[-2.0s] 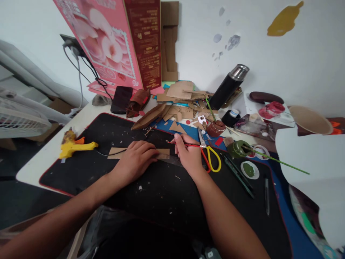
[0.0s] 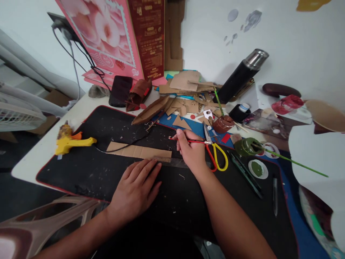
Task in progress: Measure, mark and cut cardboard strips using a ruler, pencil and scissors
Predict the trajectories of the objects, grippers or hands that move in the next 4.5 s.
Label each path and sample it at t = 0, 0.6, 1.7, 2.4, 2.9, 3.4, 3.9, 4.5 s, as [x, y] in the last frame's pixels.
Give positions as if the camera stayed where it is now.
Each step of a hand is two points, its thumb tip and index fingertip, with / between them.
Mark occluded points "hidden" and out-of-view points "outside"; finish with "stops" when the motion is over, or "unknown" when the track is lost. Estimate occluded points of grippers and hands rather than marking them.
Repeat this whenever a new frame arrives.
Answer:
right hand: [178, 129]/[174, 139] [174, 127]/[171, 138] [173, 133]/[169, 142] [173, 132]/[170, 143] [171, 134]/[169, 146] stops

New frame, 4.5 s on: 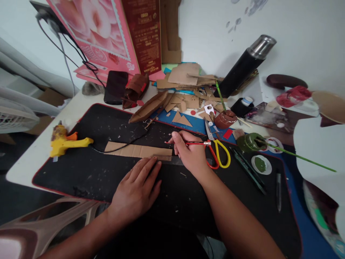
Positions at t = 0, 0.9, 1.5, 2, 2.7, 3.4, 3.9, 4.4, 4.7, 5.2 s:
right hand: [173, 132]/[170, 144] [171, 132]/[172, 151] [170, 133]/[172, 151] [171, 133]/[173, 151] [170, 134]/[173, 151] [173, 131]/[172, 148] stops

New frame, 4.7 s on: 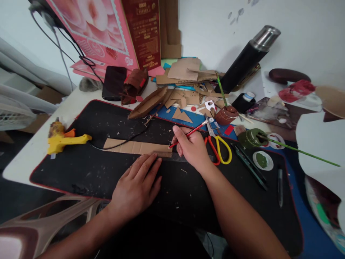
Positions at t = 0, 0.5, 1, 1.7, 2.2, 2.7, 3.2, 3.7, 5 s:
clear plastic ruler: [174, 157] [175, 157] [174, 158] [168, 156] stops
red pencil: [188, 135] [187, 134] [188, 135] [179, 143] stops
right hand: [173, 125]/[174, 143] [172, 127]/[174, 145] [173, 125]/[174, 142] [162, 135]/[161, 149] stops

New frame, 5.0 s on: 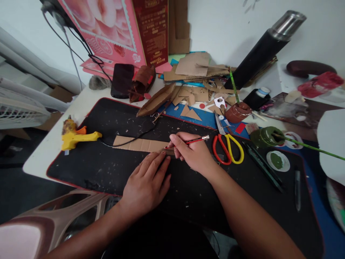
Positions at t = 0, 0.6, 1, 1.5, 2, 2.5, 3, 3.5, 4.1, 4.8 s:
brown cardboard strip: [146, 145] [146, 145] [148, 146] [153, 143] [161, 144] stops
clear plastic ruler: [176, 155] [181, 157] [181, 160] [181, 160] [185, 158] [178, 159] [179, 165] [172, 150] [174, 147] [174, 150]
red pencil: [187, 142] [193, 139] [199, 135] [206, 133] [207, 132] [201, 135] [204, 134] [210, 134] [204, 133] [200, 135]
left hand: [168, 173]/[169, 158] [167, 173]/[170, 160] [152, 162]/[161, 150] [155, 148]/[160, 140] [166, 158]/[166, 152] [162, 164]/[162, 155] [161, 168]/[160, 166] [151, 148]/[148, 148] [163, 160]/[167, 149] [163, 167]/[166, 154]
right hand: [170, 134]/[169, 149] [177, 128]/[174, 143] [183, 123]/[179, 138] [190, 119]/[183, 134] [192, 117]/[186, 133] [186, 123]/[181, 136] [190, 120]/[183, 134] [196, 119]/[187, 132] [190, 119]/[183, 133] [185, 123]/[181, 136]

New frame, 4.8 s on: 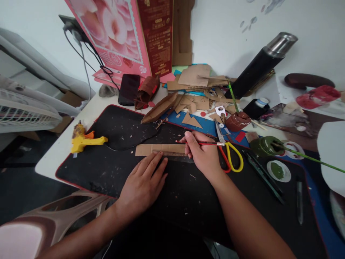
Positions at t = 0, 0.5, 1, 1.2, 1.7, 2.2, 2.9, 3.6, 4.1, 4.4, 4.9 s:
right hand: [186, 131]/[182, 143] [183, 134]/[179, 146] [182, 135]/[179, 146] [182, 135]/[178, 146] [182, 134]/[179, 146] [192, 124]/[187, 138] [190, 126]/[185, 139] [188, 127]/[183, 139] stops

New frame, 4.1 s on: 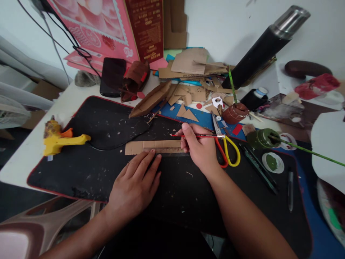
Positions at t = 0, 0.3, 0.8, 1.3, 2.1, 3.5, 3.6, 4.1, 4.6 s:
clear plastic ruler: [168, 152] [168, 152] [168, 152] [168, 153] [168, 153] [174, 162] [173, 163] [170, 161] [163, 154]
red pencil: [198, 135] [197, 135] [197, 136] [196, 137] [197, 138] [207, 138] [205, 137] [202, 137] [200, 140]
left hand: [157, 170]/[161, 156] [156, 170]/[161, 156] [157, 170]/[161, 157] [156, 170]/[161, 157] [156, 170]/[160, 157] [157, 176]/[164, 167] [157, 177]/[164, 169] [156, 167]/[154, 162] [141, 153]/[143, 154]
right hand: [183, 122]/[177, 136] [182, 122]/[177, 136] [182, 123]/[177, 137] [181, 124]/[177, 137] [181, 125]/[177, 138] [194, 121]/[184, 136] [193, 121]/[184, 135] [188, 122]/[181, 135] [185, 127]/[178, 139]

